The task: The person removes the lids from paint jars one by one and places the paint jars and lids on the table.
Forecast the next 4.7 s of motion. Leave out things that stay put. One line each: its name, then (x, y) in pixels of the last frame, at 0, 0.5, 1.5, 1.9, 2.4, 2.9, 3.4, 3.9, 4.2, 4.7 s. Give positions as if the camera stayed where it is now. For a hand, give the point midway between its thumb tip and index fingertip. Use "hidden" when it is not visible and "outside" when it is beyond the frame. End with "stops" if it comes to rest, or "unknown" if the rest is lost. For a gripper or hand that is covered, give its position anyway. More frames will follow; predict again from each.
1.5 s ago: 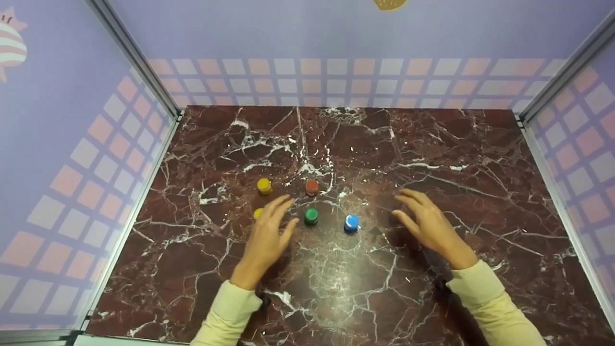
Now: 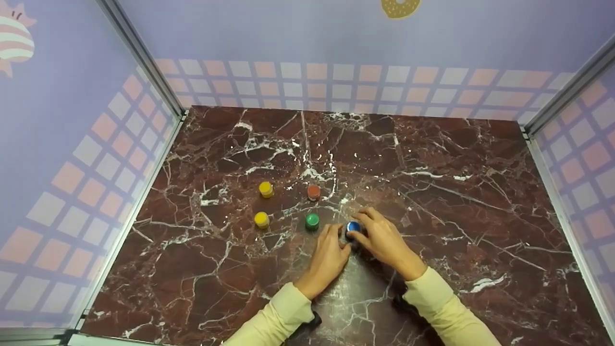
blue paint jar: (353, 234) (351, 234) (355, 239) (363, 246) (374, 254) (380, 258) stops
blue jar lid: (354, 228) (353, 228) (357, 234) (365, 243) (376, 251) (383, 255) (383, 256) (383, 256) (382, 259) (383, 262)
left hand: (342, 230) (345, 230) (350, 234) (358, 242) (370, 251) (379, 255) stops
right hand: (347, 218) (346, 222) (350, 231) (359, 240) (371, 248) (379, 253) (377, 250) (376, 252) (375, 255) (379, 258)

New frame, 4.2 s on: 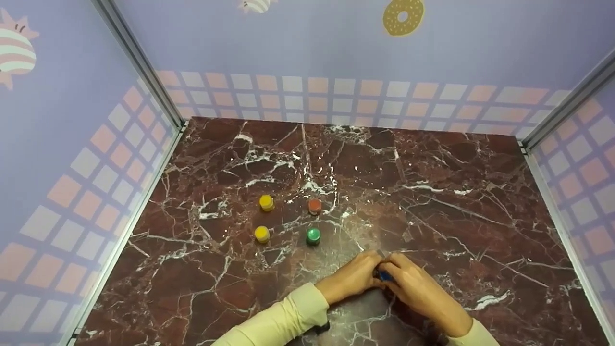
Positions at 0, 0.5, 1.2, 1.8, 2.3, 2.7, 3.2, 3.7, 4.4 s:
right hand: (378, 271) (382, 275) (389, 254) (387, 263) (382, 267) stops

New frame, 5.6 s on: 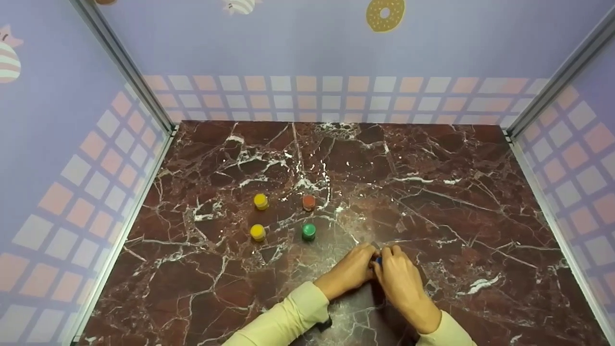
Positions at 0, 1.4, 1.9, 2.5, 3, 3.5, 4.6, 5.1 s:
right hand: (376, 256) (374, 264) (376, 267) (381, 243) (378, 246) (374, 255) (372, 266) (374, 269)

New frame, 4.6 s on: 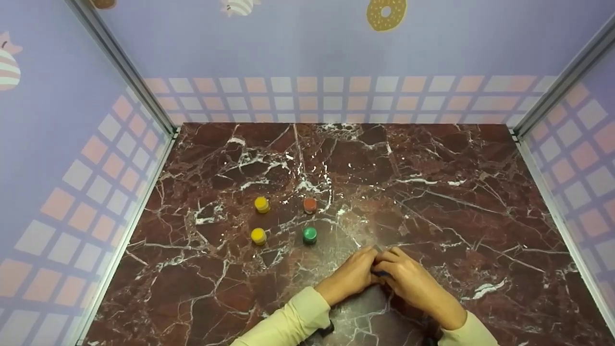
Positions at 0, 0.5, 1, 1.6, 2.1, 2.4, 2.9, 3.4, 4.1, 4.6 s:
right hand: (373, 271) (375, 274) (383, 255) (390, 246) (380, 254) (377, 259) (376, 261) (376, 264) (375, 269) (374, 272)

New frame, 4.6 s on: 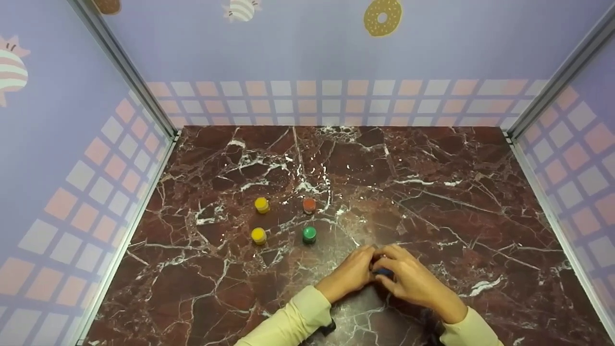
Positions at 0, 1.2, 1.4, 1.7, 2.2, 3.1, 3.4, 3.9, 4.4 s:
blue jar lid: (383, 272) hidden hidden hidden hidden hidden (380, 271) (384, 267) (396, 261)
right hand: (372, 269) (374, 256) (374, 257) (376, 259) (374, 261) (373, 267) (374, 267) (380, 262) (391, 256)

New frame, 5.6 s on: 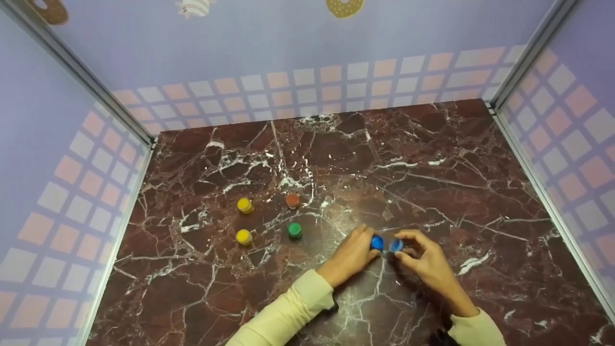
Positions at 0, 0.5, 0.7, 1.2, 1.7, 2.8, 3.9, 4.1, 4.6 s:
blue paint jar: (377, 244) (379, 227) (380, 221) (379, 205) (379, 193) (378, 184) stops
blue jar lid: (396, 246) (400, 247) (401, 248) (405, 251) (403, 252) (405, 253) (401, 233) (400, 228) (394, 218)
left hand: (374, 241) (378, 225) (377, 217) (379, 202) (378, 190) (376, 180) (365, 183) (367, 186) (358, 204)
right hand: (391, 242) (395, 242) (395, 243) (396, 245) (394, 249) (397, 249) (394, 229) (392, 224) (388, 215)

